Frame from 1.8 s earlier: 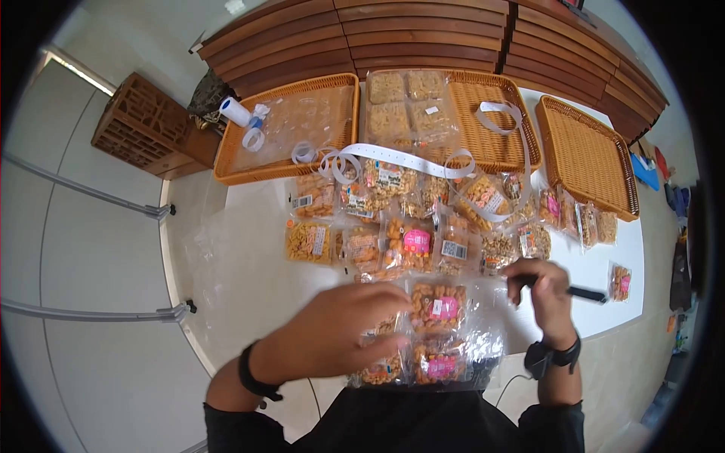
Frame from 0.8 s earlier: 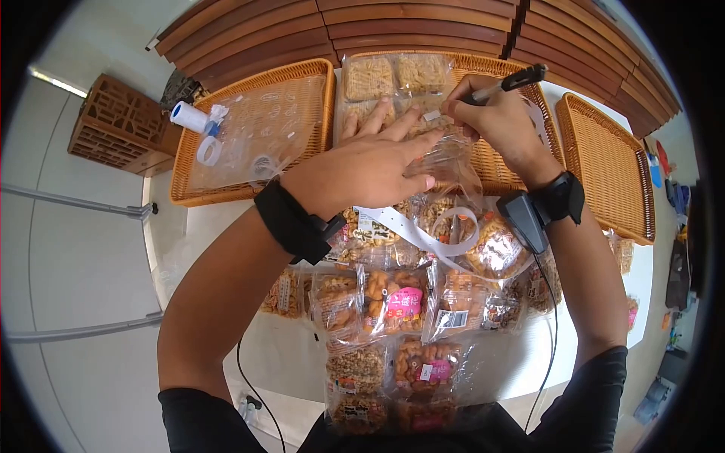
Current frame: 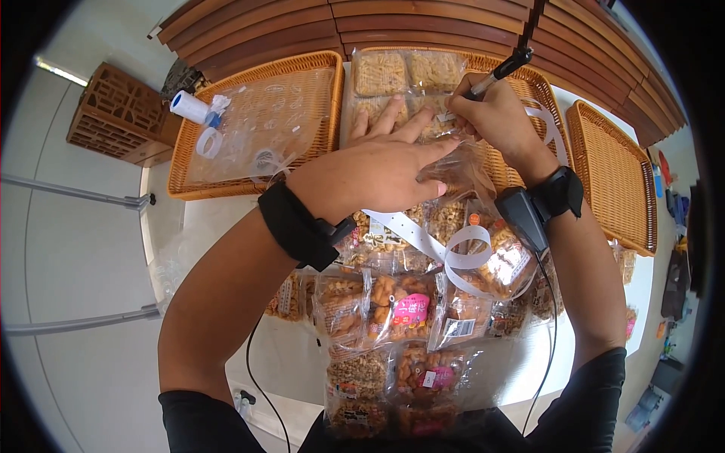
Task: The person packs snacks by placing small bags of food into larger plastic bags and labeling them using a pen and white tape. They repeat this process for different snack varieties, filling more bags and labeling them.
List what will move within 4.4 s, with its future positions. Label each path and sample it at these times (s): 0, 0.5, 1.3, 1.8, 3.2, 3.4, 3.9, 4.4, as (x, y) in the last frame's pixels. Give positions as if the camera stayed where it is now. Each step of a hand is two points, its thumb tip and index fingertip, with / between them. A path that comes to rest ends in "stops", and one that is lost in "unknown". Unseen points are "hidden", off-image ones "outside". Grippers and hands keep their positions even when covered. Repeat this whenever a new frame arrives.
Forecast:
black pen: (493, 77) (495, 76) (583, 90) (622, 365) outside outside (176, 258) (322, 116)
right hand: (451, 100)/(455, 107) (452, 104)/(454, 109) (524, 75)/(514, 99) (590, 334)/(583, 324) outside outside/(399, 452) unknown

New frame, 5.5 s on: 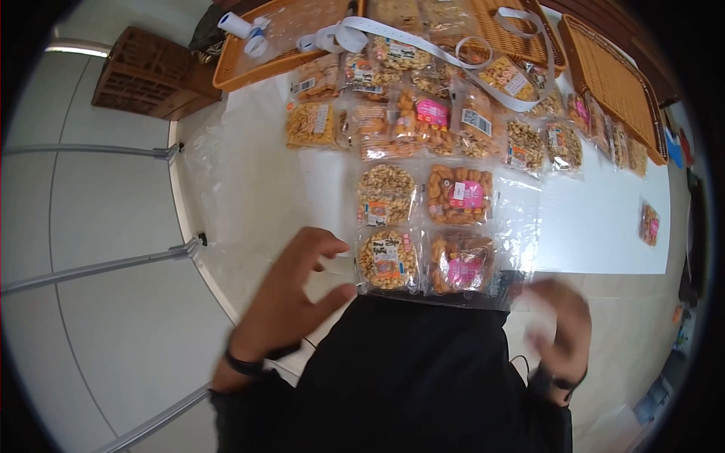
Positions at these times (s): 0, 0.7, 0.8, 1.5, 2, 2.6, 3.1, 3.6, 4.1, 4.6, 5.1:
clear bag filled with two round and two pink-label snack packs: (433, 229) (440, 236) (439, 237) (435, 277) (508, 327) (571, 280) (568, 278) (569, 280) (560, 282) stops
long white label strip: (419, 43) (419, 43) (419, 43) (419, 43) (419, 43) (419, 43) (431, 48) outside outside outside outside
left hand: (346, 290)/(345, 252) (391, 265)/(363, 232) (398, 267)/(369, 231) (389, 291)/(376, 246) (437, 344)/(438, 259) (531, 278)/(531, 234) (554, 84)/(548, 86) unknown
right hand: (531, 326)/(523, 292) (543, 288)/(555, 261) (539, 293)/(547, 266) (496, 278)/(497, 283) (574, 339)/(569, 341) (601, 317)/(599, 311) (603, 321)/(600, 312) (605, 319)/(601, 324) (600, 319)/(598, 325) (601, 321)/(600, 325) (598, 324)/(594, 330)

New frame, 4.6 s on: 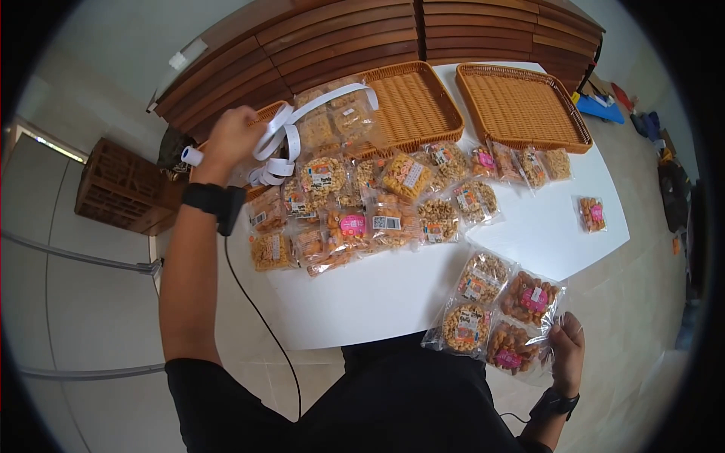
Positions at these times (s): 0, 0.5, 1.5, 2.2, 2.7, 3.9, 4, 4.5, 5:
clear bag filled with two round and two pink-label snack packs: (497, 313) (500, 314) (497, 318) (503, 323) (471, 96) (416, 97) (416, 101) (410, 99) (405, 98)
long white label strip: (281, 125) (343, 89) (272, 145) stops
left hand: (261, 126)/(253, 116) (336, 102)/(326, 86) (460, 264)/(437, 240) (492, 303)/(470, 290) (448, 35)/(430, 48) (428, 81)/(405, 63) (435, 84)/(409, 67) unknown
right hand: (555, 326)/(556, 329) (554, 329)/(553, 335) (558, 331)/(554, 325) (554, 340)/(549, 324) (524, 137)/(516, 116) (439, 115)/(426, 122) (461, 125)/(447, 126) (505, 232)/(500, 229) (492, 246)/(489, 247)

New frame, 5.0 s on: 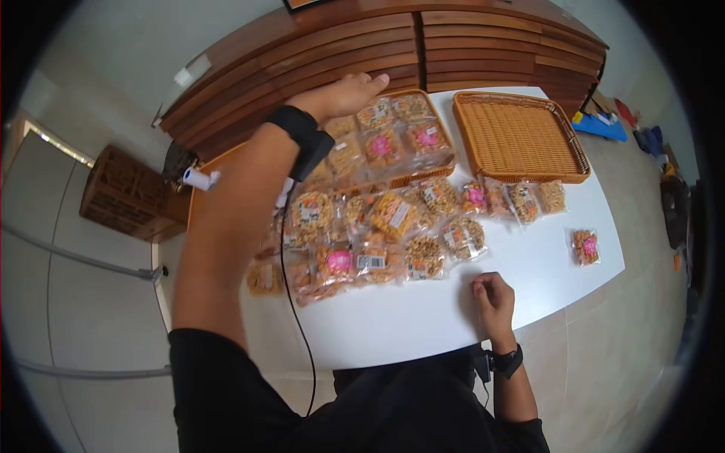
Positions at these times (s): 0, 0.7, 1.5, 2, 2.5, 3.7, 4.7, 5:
clear plastic bag with small white sticker: hidden (214, 329) (223, 323) (214, 332) (352, 354) (362, 375) (375, 334) (374, 338)
left hand: (380, 79)/(370, 83) (217, 364)/(206, 347) (231, 343)/(225, 360) (207, 362)/(210, 364) (382, 426)/(388, 413) (420, 393)/(420, 386) (385, 349)/(376, 330) (383, 350)/(374, 334)
right hand: (477, 283)/(475, 283) (481, 279)/(476, 284) (445, 311)/(443, 315) (384, 352)/(386, 344) (390, 430)/(370, 375) (463, 342)/(416, 326) (421, 313)/(422, 316) (441, 301)/(442, 304)

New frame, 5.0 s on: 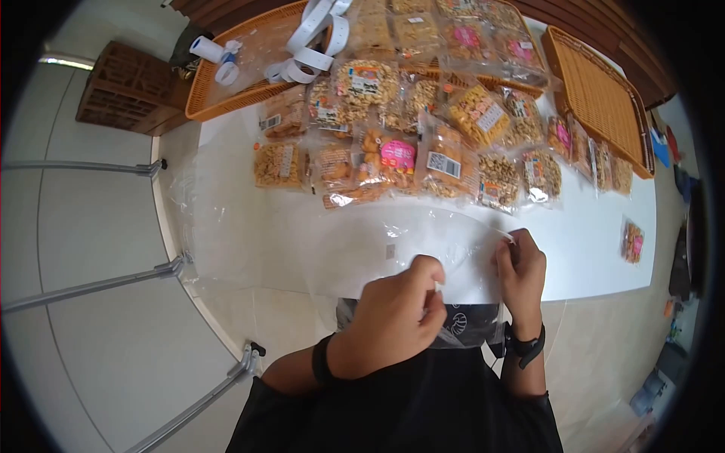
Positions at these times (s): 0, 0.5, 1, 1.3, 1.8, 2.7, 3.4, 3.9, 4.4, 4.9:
clear plastic bag with small white sticker: (419, 272) (427, 288) (433, 273) (433, 273) (429, 278) (423, 275) (416, 278) (420, 273) (423, 275) (407, 281)
round nut cake packet: (498, 181) (498, 181) (498, 181) (498, 181) (498, 181) (523, 234) (582, 233) (585, 225) (571, 232) (571, 232)
round nut cake packet: (542, 176) (542, 176) (542, 176) (542, 176) (560, 186) (575, 207) (575, 207) (575, 207) (577, 211) (600, 229)
orange snack packet with barcode: (446, 159) (446, 159) (446, 159) (446, 159) (446, 159) (477, 185) (520, 176) stops
left hand: (437, 294)/(436, 271) (442, 310)/(445, 294) (449, 295)/(460, 274) (447, 296)/(459, 274) (441, 301)/(454, 279) (440, 297)/(453, 279) (435, 298)/(448, 279) (436, 294)/(450, 277) (435, 297)/(449, 278) (422, 302)/(434, 283)
right hand: (504, 243)/(504, 247) (477, 281)/(487, 262) (533, 248)/(540, 237) (540, 220)/(558, 180) (520, 229)/(529, 175) (525, 262)/(529, 209) (586, 268)/(584, 207) (601, 237)/(586, 202) (575, 229)/(597, 204) (617, 223)/(609, 222)

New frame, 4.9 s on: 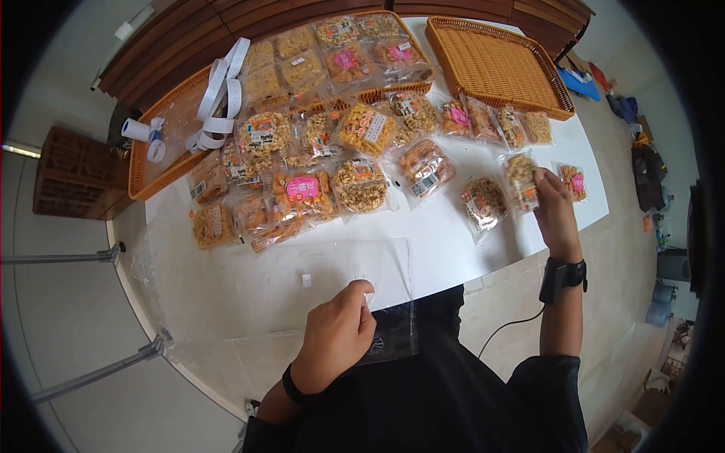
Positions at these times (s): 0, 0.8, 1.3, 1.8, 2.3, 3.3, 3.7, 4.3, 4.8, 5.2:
clear plastic bag with small white sticker: (342, 294) (338, 297) (341, 297) (343, 297) (337, 298) (349, 312) (324, 308) (302, 300) (320, 305) (309, 299)
round nut cake packet: (484, 202) (484, 202) (484, 202) (484, 202) (485, 237) (424, 305) (360, 296) (350, 288) (357, 295) (319, 284)
round nut cake packet: (521, 183) (488, 197) (497, 194) (510, 213) (488, 225) (419, 296) (358, 287) (349, 282) (346, 291) (294, 300)
right hand: (537, 171)/(528, 174) (494, 193)/(501, 181) (491, 195)/(502, 190) (513, 227)/(513, 198) (500, 237)/(494, 198) (408, 319)/(413, 267) (365, 301)/(359, 268) (373, 303)/(367, 273) (378, 309)/(370, 278) (366, 313)/(357, 268)

